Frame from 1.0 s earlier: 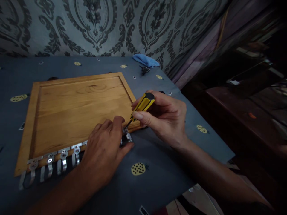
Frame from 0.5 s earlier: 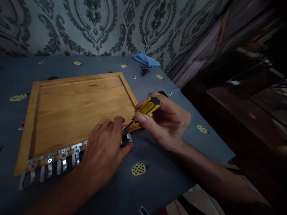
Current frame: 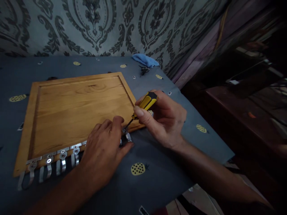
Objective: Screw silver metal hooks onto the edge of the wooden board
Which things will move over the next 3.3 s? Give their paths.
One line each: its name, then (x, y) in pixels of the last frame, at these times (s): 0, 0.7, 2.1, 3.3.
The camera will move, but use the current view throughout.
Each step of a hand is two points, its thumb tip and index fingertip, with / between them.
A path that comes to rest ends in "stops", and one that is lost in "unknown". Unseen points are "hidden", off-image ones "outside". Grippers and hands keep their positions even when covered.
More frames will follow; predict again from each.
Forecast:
yellow and black screwdriver: (142, 108) (137, 110) (135, 99) (134, 105)
left hand: (126, 139)/(124, 126) (128, 106)/(127, 91) (137, 94)/(136, 98) (137, 94)/(137, 88)
right hand: (131, 108)/(138, 113) (127, 112)/(136, 116) (135, 143)/(128, 139) (134, 141)/(126, 137)

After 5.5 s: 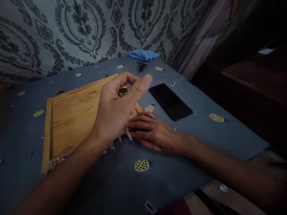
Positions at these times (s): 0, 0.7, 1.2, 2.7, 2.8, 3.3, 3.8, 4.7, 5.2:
yellow and black screwdriver: (123, 93) (129, 93) (130, 94) (119, 96) (110, 91) (87, 108) (89, 116) (106, 126) (95, 113)
left hand: (152, 74)/(141, 95) (157, 85)/(156, 93) (157, 89)/(163, 95) (146, 82)/(150, 87) (135, 77)/(138, 82) (109, 91)/(110, 94) (108, 92)/(109, 98) (99, 82)/(104, 90) (120, 81)/(119, 88)
right hand: (136, 139)/(127, 136) (130, 142)/(126, 136) stops

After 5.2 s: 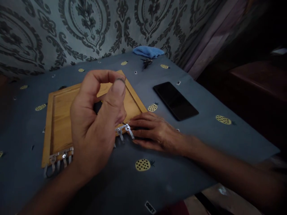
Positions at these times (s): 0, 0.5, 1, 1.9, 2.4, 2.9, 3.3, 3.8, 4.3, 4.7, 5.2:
yellow and black screwdriver: (98, 107) (111, 109) (118, 100) (128, 118) (129, 118) (131, 121) (130, 120) (129, 119) (130, 122) (129, 117) (129, 112)
left hand: (126, 73)/(125, 82) (137, 84)/(137, 86) (148, 76)/(148, 85) (146, 62)/(149, 90) (152, 60)/(144, 80) (160, 73)/(165, 85) (148, 66)/(152, 77) (148, 60)/(150, 78) (163, 73)/(171, 88) (155, 66)/(156, 84) (148, 65)/(139, 79)

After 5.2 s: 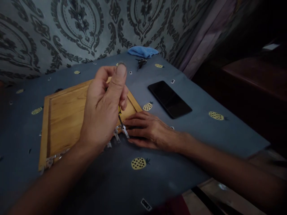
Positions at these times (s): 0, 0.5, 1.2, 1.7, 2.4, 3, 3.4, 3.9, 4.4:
yellow and black screwdriver: (119, 112) (121, 116) (116, 93) (122, 122) (118, 116) (107, 98) (106, 98) (119, 95) (118, 103)
left hand: (134, 66)/(127, 80) (135, 71)/(141, 84) (149, 64)/(139, 84) (141, 68)/(145, 95) (139, 65)/(137, 93) (140, 67)/(139, 99) (143, 68)/(138, 101) (137, 90)/(137, 86) (126, 105)/(123, 106)

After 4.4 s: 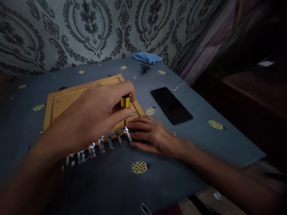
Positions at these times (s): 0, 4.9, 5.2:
yellow and black screwdriver: (126, 106) (85, 118) (85, 118)
left hand: (133, 109)/(130, 109) (40, 117)/(40, 110) (33, 131)/(33, 125)
right hand: (130, 143)/(125, 137) (136, 134)/(126, 135) (139, 135)/(127, 133)

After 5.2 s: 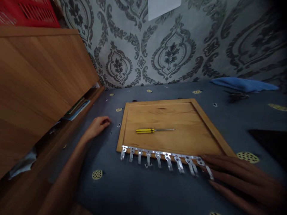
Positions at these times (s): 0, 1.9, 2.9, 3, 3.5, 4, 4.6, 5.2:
right hand: (216, 181)/(200, 168) (211, 186)/(200, 172) (214, 186)/(204, 175) (214, 186)/(204, 175) (213, 184)/(204, 176) (213, 185)/(205, 178) (213, 184)/(206, 180) (213, 184)/(205, 178)

